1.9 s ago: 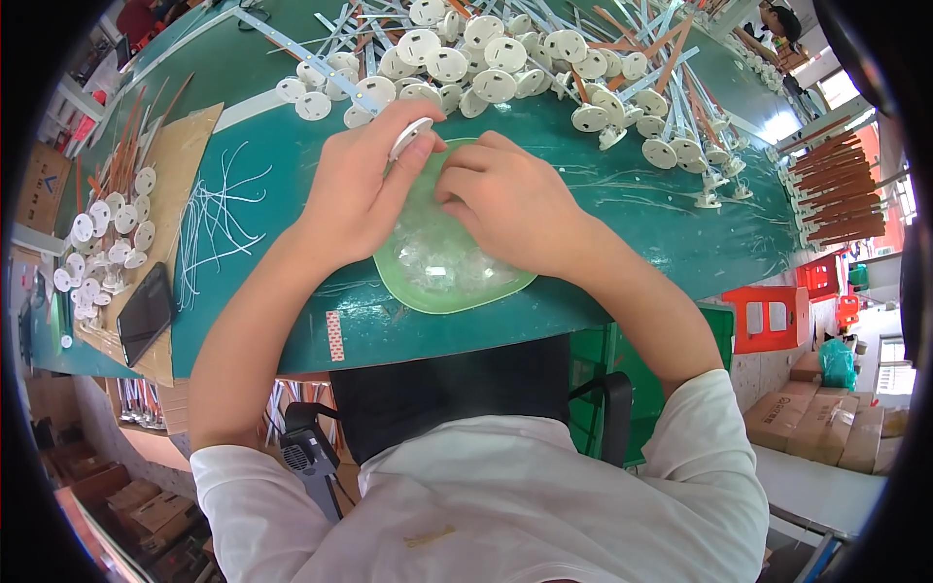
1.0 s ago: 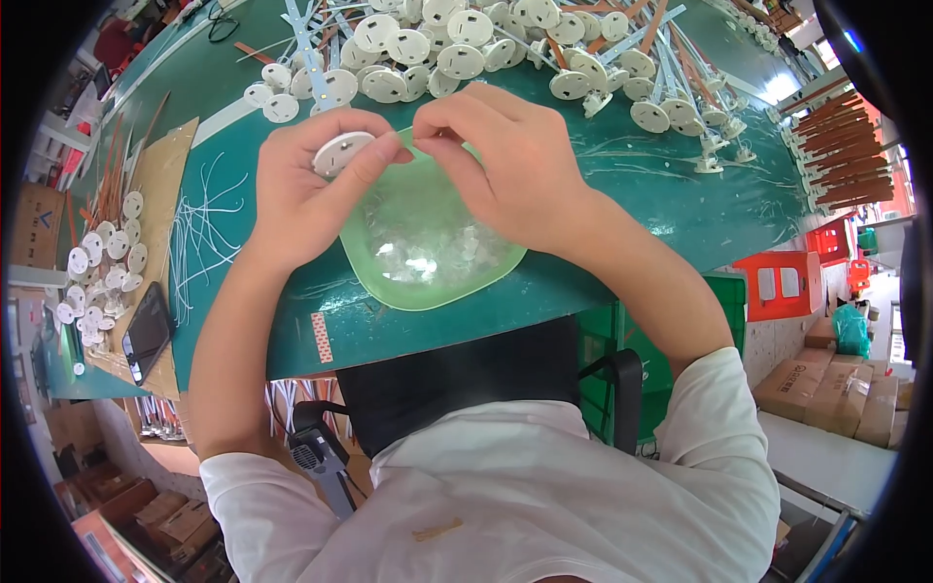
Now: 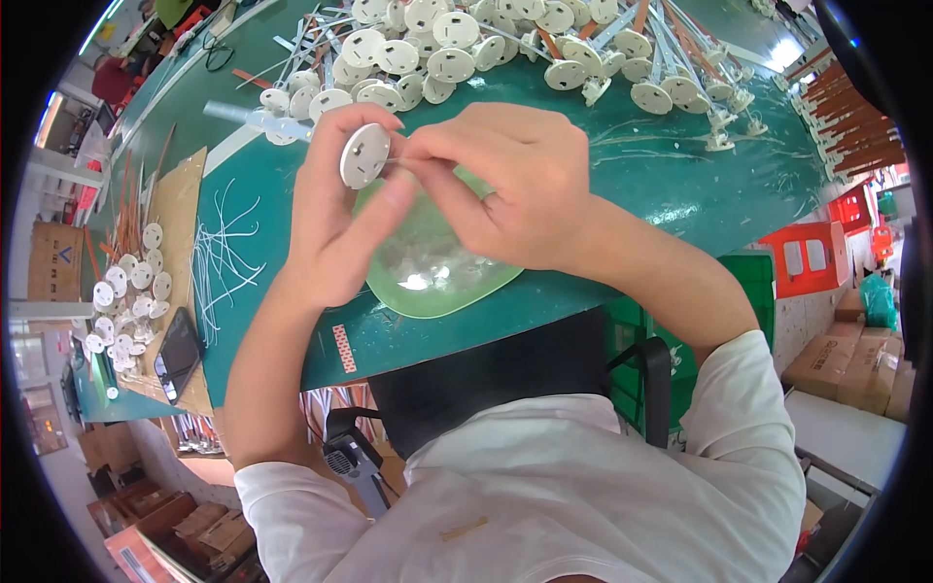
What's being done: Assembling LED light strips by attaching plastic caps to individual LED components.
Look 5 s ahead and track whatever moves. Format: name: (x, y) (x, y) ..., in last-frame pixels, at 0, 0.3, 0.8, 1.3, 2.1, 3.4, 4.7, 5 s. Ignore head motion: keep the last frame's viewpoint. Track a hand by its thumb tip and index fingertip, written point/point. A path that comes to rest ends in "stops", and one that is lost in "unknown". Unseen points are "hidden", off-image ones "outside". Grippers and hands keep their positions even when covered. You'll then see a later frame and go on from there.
LED strip with round white base: hidden hidden hidden hidden hidden (366, 18) (396, 158) (390, 163)
left hand: (410, 175)/(395, 116) (404, 201)/(391, 110) (429, 184)/(394, 119) (422, 173)/(400, 108) (99, 281)/(96, 273) (375, 22)/(367, 13) (404, 170)/(378, 168) (394, 175)/(374, 169)
right hand: (425, 156)/(422, 150) (426, 167)/(418, 156) (421, 179)/(411, 175) (418, 173)/(405, 164) (440, 132)/(448, 118) (435, 155)/(439, 144) (435, 163)/(411, 138) (429, 167)/(413, 150)

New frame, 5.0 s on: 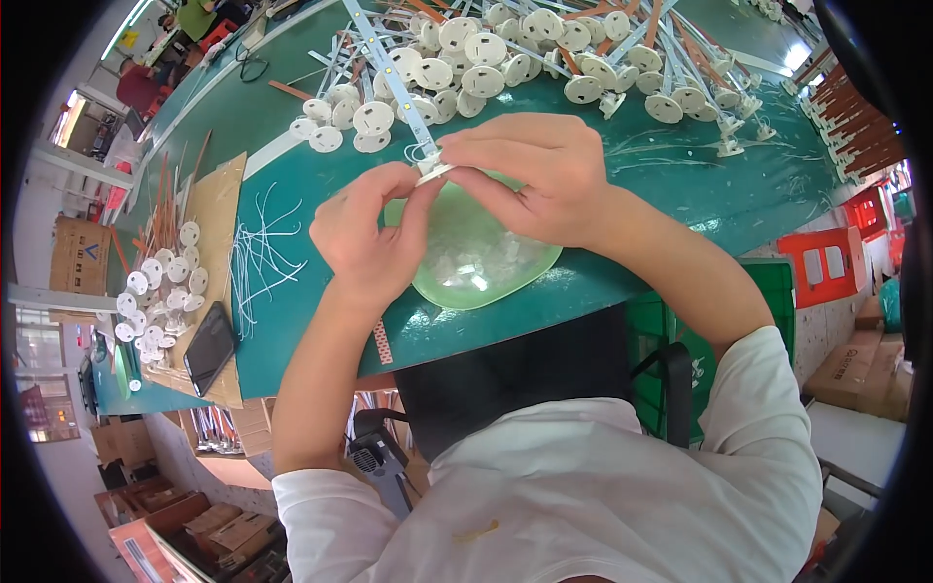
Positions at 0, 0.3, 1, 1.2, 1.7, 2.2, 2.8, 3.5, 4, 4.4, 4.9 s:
LED strip with round white base: (432, 168) (433, 172) (436, 177) (437, 176) (424, 162) (426, 166) (433, 176) (450, 194) (446, 215) (379, 172) (405, 171)
left hand: (434, 180)/(416, 173) (420, 182)/(421, 170) (413, 182)/(418, 169) (411, 186)/(425, 168) (415, 180)/(403, 158) (429, 184)/(412, 150) (433, 194)/(416, 161) (460, 214)/(452, 127) (471, 214)/(434, 102) (409, 161)/(416, 129) (428, 164)/(432, 151)
right hand: (467, 172)/(454, 156) (461, 174)/(453, 159) (466, 176)/(457, 165) (468, 177)/(456, 166) (478, 152)/(454, 133) (474, 156)/(459, 144) (468, 162)/(446, 147) (470, 170)/(459, 162) (458, 184)/(441, 168) (467, 190)/(457, 171) (496, 256)/(479, 232)

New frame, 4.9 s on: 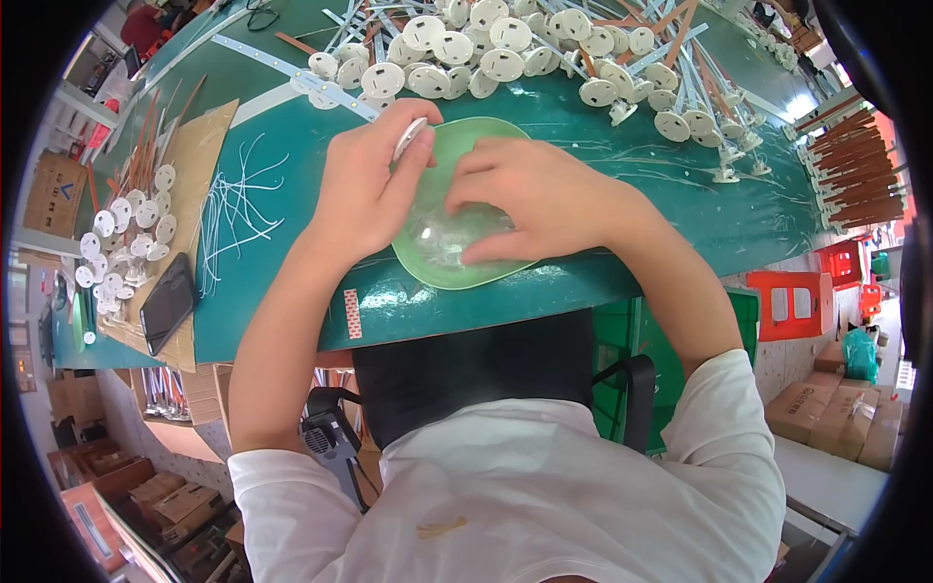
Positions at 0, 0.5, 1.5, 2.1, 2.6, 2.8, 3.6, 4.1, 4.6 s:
LED strip with round white base: (408, 137) (389, 134) (382, 142) (392, 150) (396, 148) (396, 147) (422, 127) (405, 120) hidden
left hand: (434, 133)/(439, 122) (434, 134)/(437, 120) (446, 154)/(436, 129) (450, 158)/(437, 142) (450, 165)/(442, 143) (451, 170)/(444, 140) (428, 151)/(442, 85) (414, 128)/(439, 100) (100, 181)/(95, 163)
right hand: (485, 241)/(471, 213) (469, 190)/(465, 180) (468, 146)/(456, 137) (473, 147)/(463, 135) (488, 120)/(484, 116) (499, 102)/(494, 93) (464, 158)/(464, 141) (439, 153)/(441, 131) (474, 137)/(477, 131)

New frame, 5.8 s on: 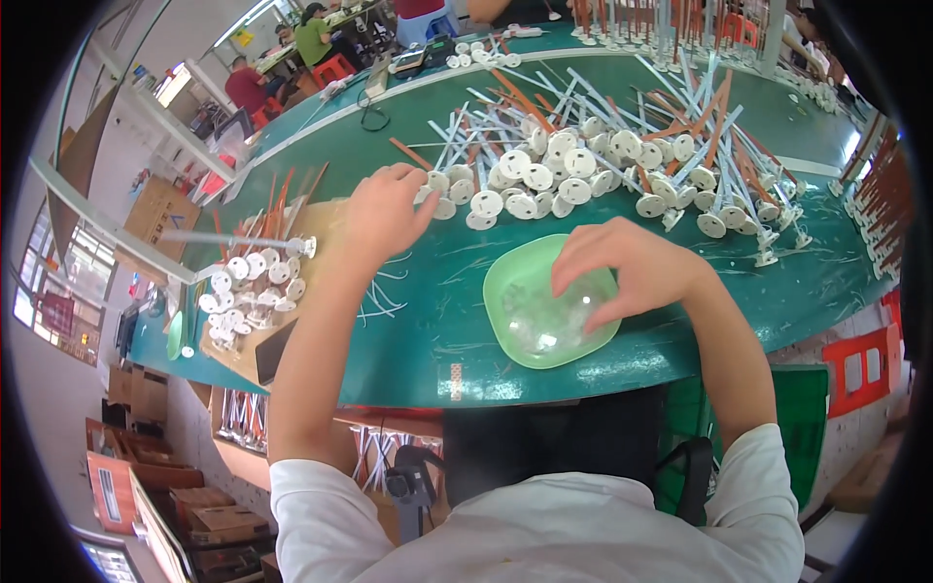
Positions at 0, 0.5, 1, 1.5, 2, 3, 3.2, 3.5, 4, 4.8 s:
LED strip with round white base: (299, 246) (329, 252) (362, 259) (301, 253) (230, 246) hidden hidden hidden hidden hidden
left hand: (437, 195)/(425, 184) (367, 257)/(346, 249) (363, 259)/(348, 269) (373, 247)/(358, 259) (244, 258)/(239, 251) (297, 237)/(286, 240) (287, 233)/(283, 231) (288, 237)/(283, 232) (283, 253)/(284, 228) (280, 268)/(278, 249)
right hand: (598, 333)/(573, 294) (552, 302)/(545, 280) (557, 290)/(553, 276) (561, 291)/(559, 277) (564, 297)/(561, 284) (564, 298)/(560, 286) (567, 304)/(561, 286) (569, 304)/(559, 285) (516, 279)/(500, 262) (305, 292)/(304, 242)

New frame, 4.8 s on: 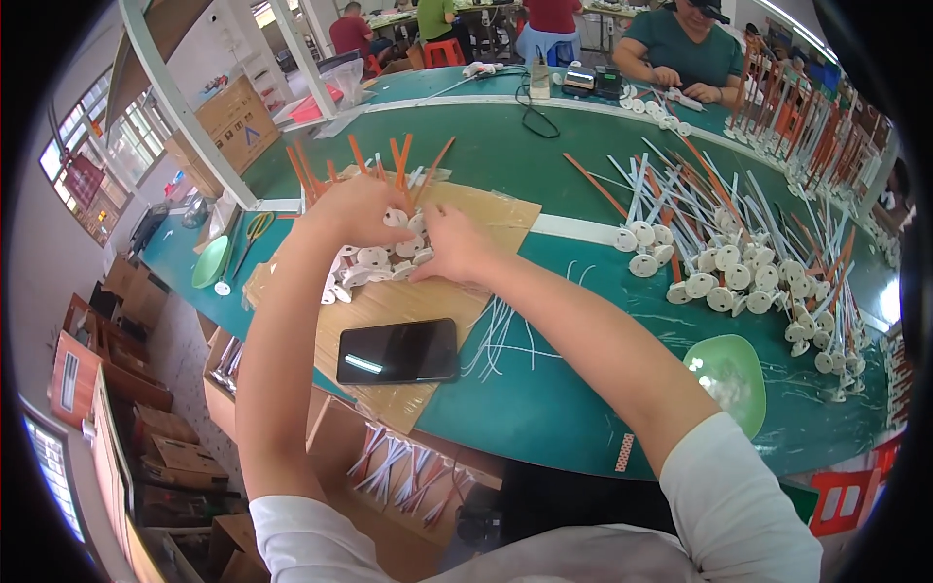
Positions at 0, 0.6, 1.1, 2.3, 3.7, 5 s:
LED strip with round white base: hidden (632, 210) (678, 282) (685, 322) (701, 367) (722, 336)
left hand: (405, 241)/(405, 216) (591, 181)/(592, 199) (682, 298)/(681, 229) (712, 324)/(707, 318) (714, 379)/(728, 361) (723, 354)/(740, 304)
right hand: (420, 280)/(436, 221) (634, 223)/(629, 209) (697, 283)/(692, 268) (721, 389)/(720, 365) (739, 365)/(744, 358) (746, 362)/(754, 360)

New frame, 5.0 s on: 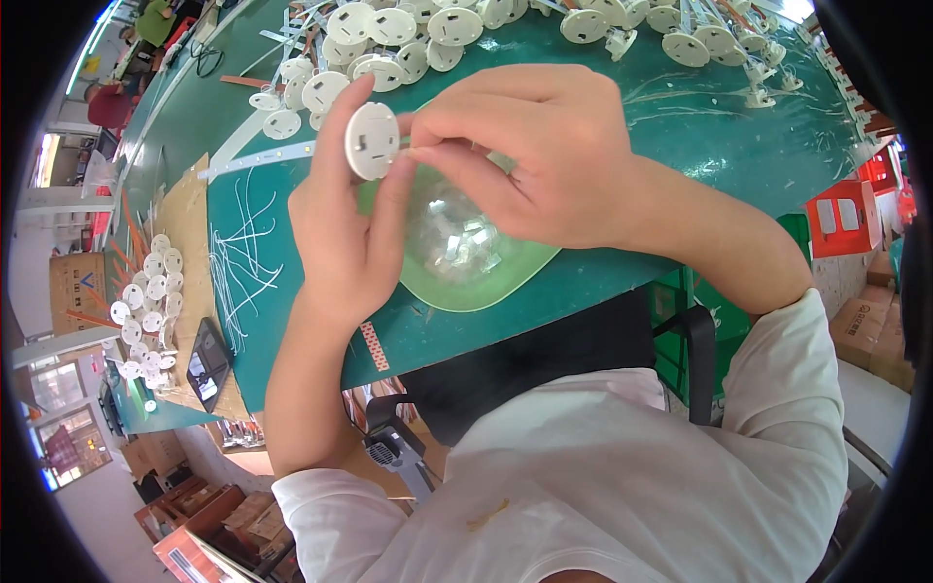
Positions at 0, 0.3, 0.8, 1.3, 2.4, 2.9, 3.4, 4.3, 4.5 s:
LED strip with round white base: (370, 141) (401, 139) (405, 141) (405, 147) (396, 143) (170, 202) (154, 246) (167, 264) (167, 264)
left hand: (408, 154)/(364, 77) (416, 160)/(386, 87) (420, 157)/(390, 103) (416, 162)/(387, 114) (410, 164)/(379, 111) (348, 131)/(320, 75) (174, 242)/(177, 217) (283, 123)/(286, 91) (296, 110)/(283, 82)
right hand: (437, 147)/(433, 139) (450, 151)/(438, 143) (463, 151)/(449, 142) (463, 165)/(442, 140) (441, 151)/(423, 145) (461, 94)/(449, 72) (456, 119)/(450, 105) (449, 146)/(448, 140) (441, 154)/(440, 145)

